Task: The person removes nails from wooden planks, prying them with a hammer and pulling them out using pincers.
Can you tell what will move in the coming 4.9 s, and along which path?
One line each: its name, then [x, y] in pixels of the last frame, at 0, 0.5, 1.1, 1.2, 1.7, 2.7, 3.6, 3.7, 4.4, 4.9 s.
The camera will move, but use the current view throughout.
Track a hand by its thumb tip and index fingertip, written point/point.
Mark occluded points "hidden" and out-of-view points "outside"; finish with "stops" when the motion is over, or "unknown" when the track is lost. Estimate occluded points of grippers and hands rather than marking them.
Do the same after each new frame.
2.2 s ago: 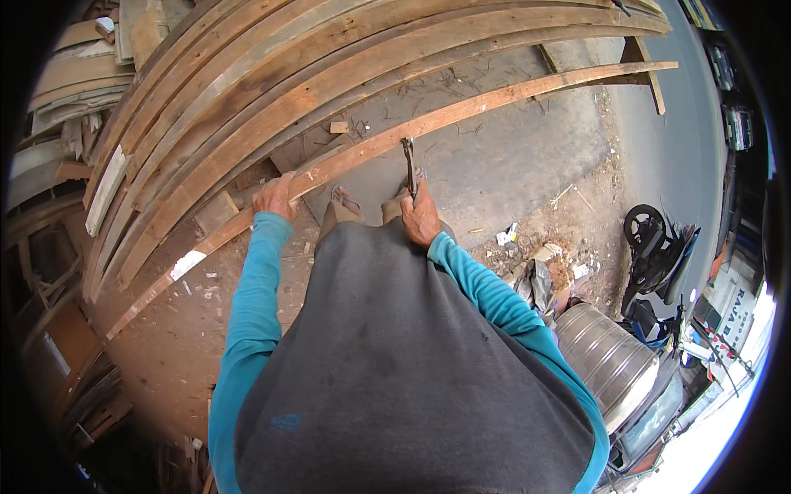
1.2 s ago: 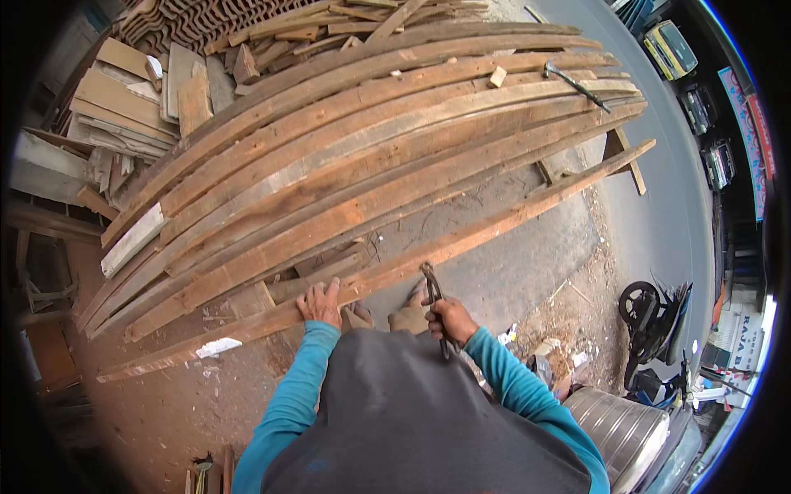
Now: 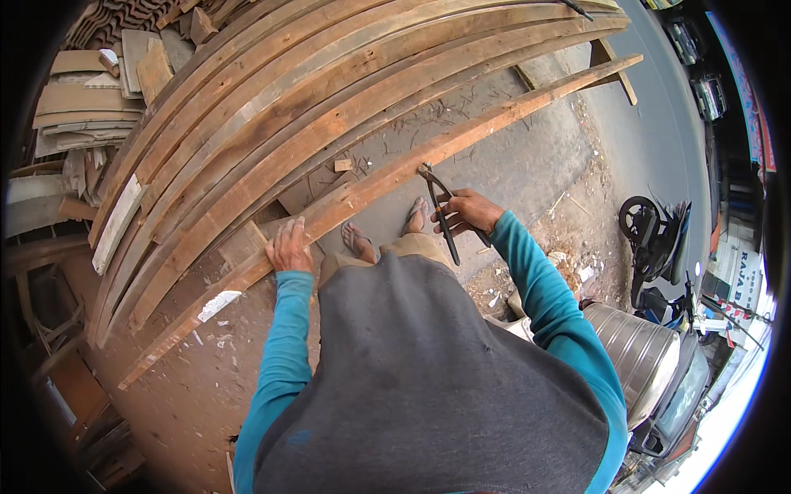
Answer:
metal pincers: [439, 201] [415, 198] [450, 211] [443, 210] [430, 214] [427, 198] [436, 223] [441, 220] [408, 232] [381, 232]
long wooden plank with white patch: [418, 159] [407, 171] [411, 154] [417, 154] [417, 166] [410, 159] [433, 142] [430, 145] [407, 172] [393, 167]
left hand: [304, 243]/[300, 219] [305, 246]/[301, 226] [309, 237]/[303, 209] [314, 234]/[309, 205] [324, 241]/[321, 210] [326, 228]/[316, 207] [316, 236]/[303, 212] [318, 236]/[305, 208] [316, 241]/[315, 210] [318, 234]/[317, 200]
right hand: [448, 207]/[437, 202] [411, 220]/[412, 213] [456, 223]/[445, 209] [452, 224]/[440, 211] [444, 228]/[430, 214] [423, 221]/[426, 209] [443, 234]/[432, 230] [446, 233]/[435, 224] [417, 253]/[409, 233] [390, 249]/[382, 245]

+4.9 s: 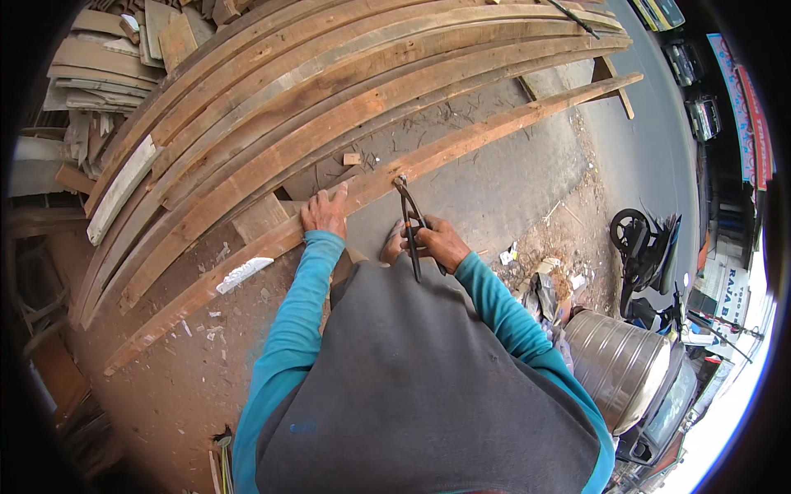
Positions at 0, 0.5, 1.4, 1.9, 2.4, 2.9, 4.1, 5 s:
metal pincers: [410, 216] [404, 232] [414, 203] [430, 212] [410, 240] [410, 250] [390, 259] [381, 256]
long wooden plank with white patch: [420, 161] [431, 169] [437, 167] [436, 167] [404, 190] [420, 181] [396, 185] [395, 190]
left hand: [341, 219]/[345, 185] [340, 222]/[346, 196] [326, 231]/[337, 198] [338, 232]/[347, 195] [265, 276]/[249, 249] [389, 217]/[386, 206] [328, 238]/[334, 196] [333, 237]/[339, 195]
right hand: [419, 232]/[410, 229] [405, 245]/[399, 241] [411, 228]/[411, 226] [431, 235]/[424, 224] [410, 265]/[405, 252] [411, 274]/[404, 264] [398, 281]/[393, 275] [391, 276]/[385, 270]

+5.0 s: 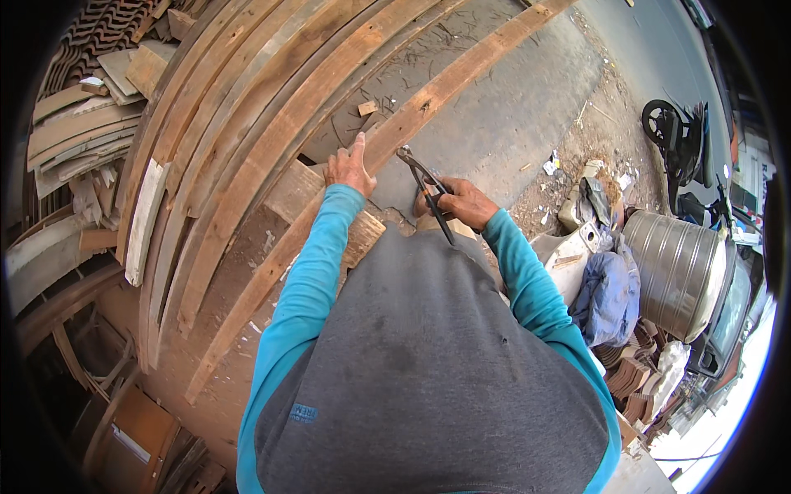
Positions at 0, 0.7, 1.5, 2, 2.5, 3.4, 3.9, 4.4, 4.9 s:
metal pincers: [425, 183] [421, 183] [409, 170] [446, 170] [423, 208] [381, 220] [359, 223] [364, 210] [459, 189]
long wooden plank with white patch: [418, 111] [418, 109] [420, 100] [413, 119] [402, 129] [394, 125] [392, 120] [393, 112] [388, 126]
left hand: [369, 179]/[360, 134] [371, 178]/[362, 134] [369, 173]/[357, 128] [380, 186]/[350, 138] [278, 306]/[247, 267] [264, 300]/[249, 272] stops
right hand: [442, 200]/[433, 196] [440, 197]/[424, 183] [411, 196]/[415, 183] [443, 191]/[438, 176] [427, 224]/[422, 210] [392, 234]/[380, 226] [359, 237]/[354, 236] [377, 231]/[381, 220] [460, 214]/[458, 208]

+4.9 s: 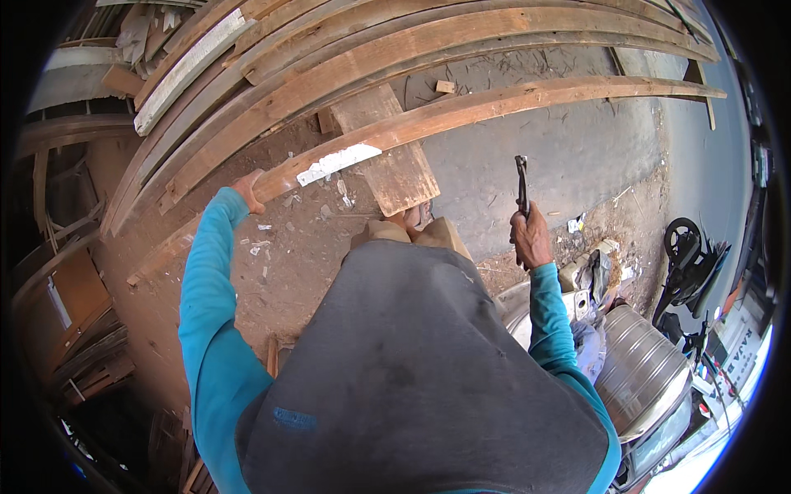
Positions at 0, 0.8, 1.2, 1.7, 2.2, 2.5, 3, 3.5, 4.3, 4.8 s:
metal pincers: [523, 193] [408, 191] [407, 192] [410, 190] [425, 183] [442, 162] [498, 197] [502, 191] [368, 230] [402, 197]
long wooden plank with white patch: [476, 106] [473, 108] [470, 109] [466, 112] [465, 110] [487, 117] [493, 101] [496, 100] [466, 114] [470, 111]
left hand: [261, 212]/[265, 176] [265, 210]/[262, 175] [266, 209]/[264, 177] [267, 211]/[265, 178] [269, 210]/[264, 176] [273, 215]/[267, 180] [272, 209]/[269, 172] [272, 208]/[268, 172] [276, 201]/[271, 164] [275, 203]/[272, 164]
right hand: [514, 215]/[512, 210] [415, 205]/[399, 200] [415, 203]/[400, 199] [421, 206]/[405, 196] [427, 194]/[414, 195] [460, 172]/[463, 170] [496, 203]/[494, 207] [483, 221]/[486, 199] [384, 249]/[390, 214] [411, 228]/[428, 194]

